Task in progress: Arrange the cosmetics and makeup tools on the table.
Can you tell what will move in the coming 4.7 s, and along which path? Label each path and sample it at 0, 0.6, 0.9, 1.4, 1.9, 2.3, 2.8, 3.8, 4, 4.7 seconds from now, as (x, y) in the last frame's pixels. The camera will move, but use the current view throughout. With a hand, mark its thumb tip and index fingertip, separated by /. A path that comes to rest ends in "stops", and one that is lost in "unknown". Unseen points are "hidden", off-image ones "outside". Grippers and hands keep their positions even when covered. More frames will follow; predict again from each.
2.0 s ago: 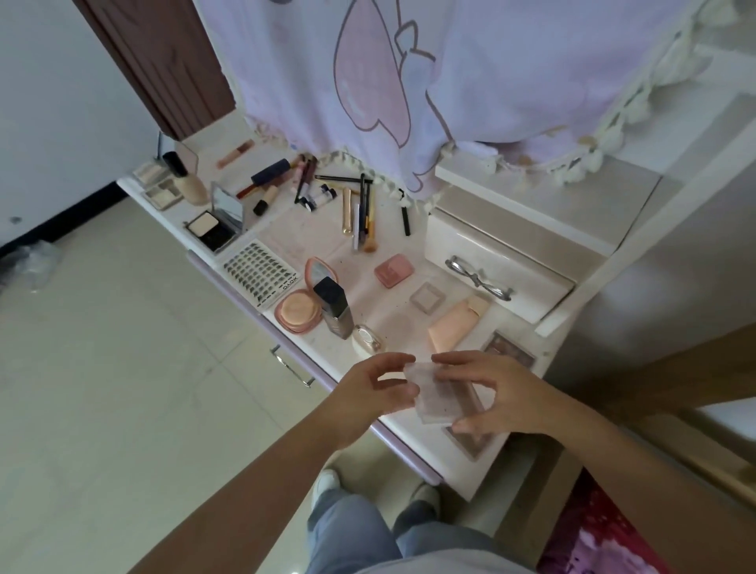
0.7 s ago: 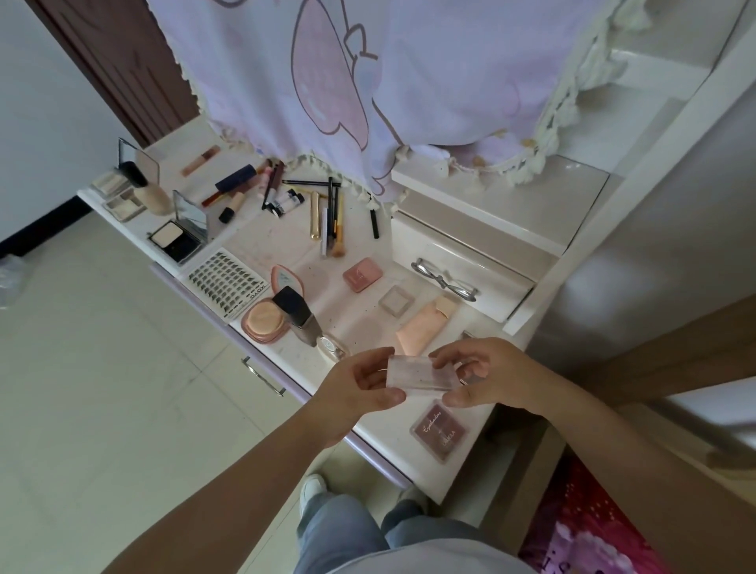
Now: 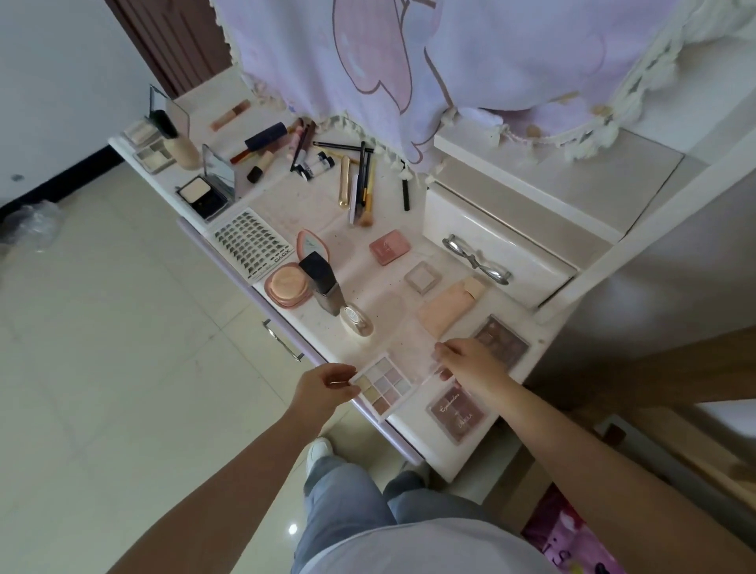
pastel eyeshadow palette with clear lid: (390, 379) (384, 381) (391, 376) (406, 382) stops
four-shade reddish eyeshadow palette: (457, 412) (457, 412) (457, 412) (453, 409) (455, 406) (456, 375) (443, 373) (450, 400) (455, 421) (436, 431)
left hand: (358, 391)/(355, 370) (355, 394)/(352, 384) (363, 386)/(356, 380) (400, 407)/(395, 376) (445, 430)/(448, 367) (425, 380)/(432, 363) (413, 370)/(415, 358) (438, 409)/(436, 371) (439, 435)/(443, 392) (406, 431)/(411, 407)
right hand: (433, 344)/(427, 362) (428, 347)/(436, 351) (448, 354)/(453, 349) (445, 431)/(449, 400) (463, 431)/(443, 383) (484, 390)/(474, 360) (473, 382)/(467, 365) (454, 433)/(449, 408) (454, 446)/(445, 419) (472, 400)/(461, 409)

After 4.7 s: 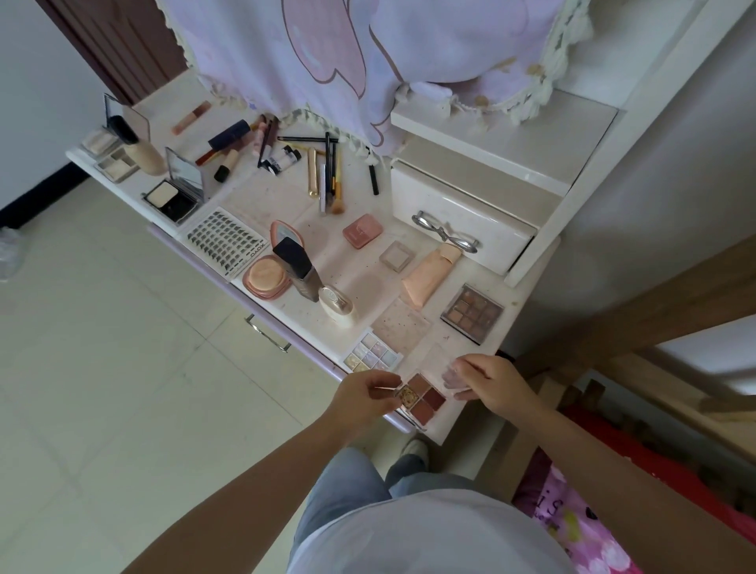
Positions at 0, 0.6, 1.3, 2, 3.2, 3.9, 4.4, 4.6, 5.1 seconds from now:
nine-shade brown eyeshadow palette: (471, 315) (473, 311) (468, 310) (444, 298) (463, 340) (464, 326) stops
peach cosmetic tube: (430, 275) (430, 275) (430, 275) (430, 275) (430, 275) (430, 275) (430, 275) (430, 275) (445, 266)
left hand: (394, 400)/(398, 379) (396, 388)/(399, 375) (440, 311)/(437, 280) (417, 272)/(420, 278) (427, 360)/(438, 323) (441, 336)/(443, 308) (440, 319)/(439, 305) (430, 297)/(423, 275) (440, 288)/(423, 274)
right hand: (453, 363)/(444, 373) (463, 337)/(467, 328) (470, 346)/(459, 301) (473, 303)/(468, 282) (525, 291)/(501, 309) (512, 298)/(501, 309) (507, 301)/(505, 301) (507, 302)/(508, 295) (493, 296)/(491, 289)

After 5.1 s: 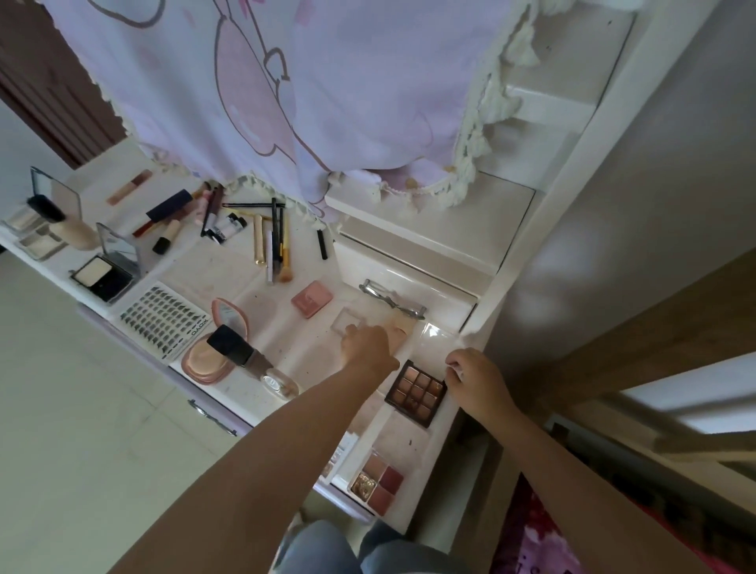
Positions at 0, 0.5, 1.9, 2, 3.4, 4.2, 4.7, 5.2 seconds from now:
peach cosmetic tube: (396, 333) (381, 335) (346, 187) (348, 188) (377, 314) (384, 336) stops
left hand: (393, 355)/(375, 340) (373, 348)/(365, 325) (340, 228)/(351, 191) (347, 229)/(352, 193) (370, 333)/(360, 299) (380, 355)/(366, 323) (389, 348)/(370, 332) (391, 347)/(366, 326)
right hand: (444, 363)/(442, 353) (406, 305)/(398, 327) (399, 144)/(377, 110) (398, 147)/(381, 167) (401, 296)/(401, 286) (410, 339)/(401, 334) (397, 337)/(393, 318) (456, 357)/(466, 348)

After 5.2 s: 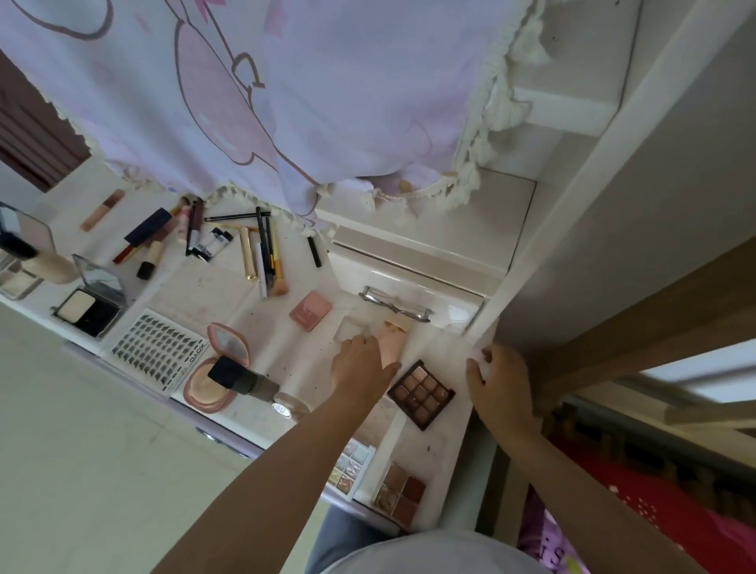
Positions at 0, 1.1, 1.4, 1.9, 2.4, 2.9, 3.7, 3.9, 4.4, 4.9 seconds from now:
small clear square compact: (350, 330) (350, 330) (350, 330) (346, 329) (310, 303) (312, 337) (333, 336) (340, 330) stops
pink square blush compact: (311, 310) (311, 310) (311, 310) (311, 310) (311, 310) (311, 310) (320, 316) (320, 317) (290, 281) (244, 201)
left hand: (398, 354)/(370, 333) (360, 344)/(350, 326) (322, 313)/(317, 300) (272, 297)/(280, 282) (294, 310)/(308, 294) (299, 333)/(306, 335) (301, 324)/(328, 285) (305, 321)/(333, 289) (282, 296)/(302, 253) (249, 222)/(261, 181)
right hand: (466, 358)/(475, 348) (469, 359)/(481, 347) (396, 344)/(393, 347) (347, 333)/(348, 322) (309, 316)/(315, 293) (342, 315)/(336, 314) (346, 325)/(365, 307) (335, 349)/(350, 306) (291, 306)/(311, 266) (243, 216)/(231, 192)

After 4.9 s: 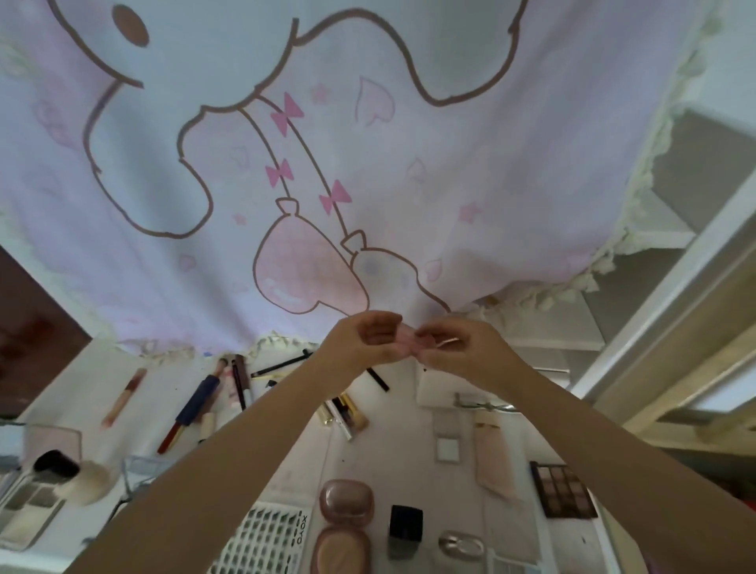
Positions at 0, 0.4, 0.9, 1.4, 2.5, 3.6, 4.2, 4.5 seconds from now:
pink square blush compact: (409, 340) (405, 350) (390, 430) (394, 460) (401, 457) stops
left hand: (402, 358)/(403, 321) (395, 366)/(396, 328) (369, 445)/(380, 412) (384, 473)/(388, 434) (365, 436)/(365, 420) (197, 367)/(208, 344) (263, 396)/(271, 369) (270, 402)/(277, 376)
right hand: (412, 353)/(410, 334) (409, 360)/(401, 346) (422, 374)/(414, 404) (421, 405)/(419, 431) (423, 431)/(421, 433) (280, 375)/(294, 363) (350, 406)/(367, 391) (337, 419)/(348, 417)

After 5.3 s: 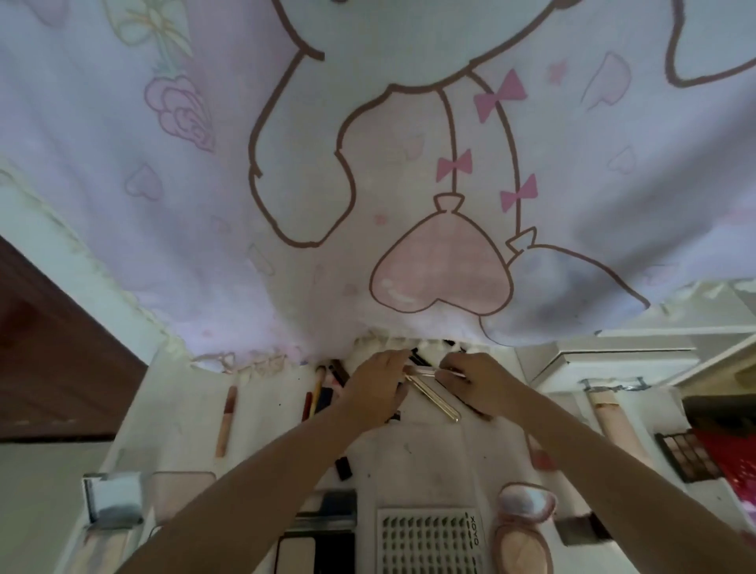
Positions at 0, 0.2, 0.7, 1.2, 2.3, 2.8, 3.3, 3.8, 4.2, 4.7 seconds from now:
slim silver makeup pen: (428, 372) (415, 350) (400, 279) (402, 244) (332, 249) (314, 280) (221, 350) (196, 413) (201, 420) (173, 420)
peach and brown makeup stick: (226, 421) (226, 421) (226, 421) (226, 421) (226, 421) (226, 421) (226, 421) (226, 421) (224, 432) (206, 377)
left hand: (412, 372)/(408, 347) (406, 348)/(388, 345) (389, 278)/(378, 276) (383, 242)/(366, 254) (309, 243)/(311, 237) (299, 284)/(285, 299) (211, 357)/(196, 370) (191, 414)/(180, 419) (203, 422)/(187, 426) (202, 393)/(208, 395)
right hand: (436, 366)/(444, 380) (439, 309)/(427, 324) (418, 237)/(436, 278) (424, 218)/(422, 252) (357, 223)/(361, 250) (338, 267)/(324, 263) (306, 334)/(297, 331) (258, 392)/(247, 389) (250, 415)/(252, 416) (228, 361)/(226, 376)

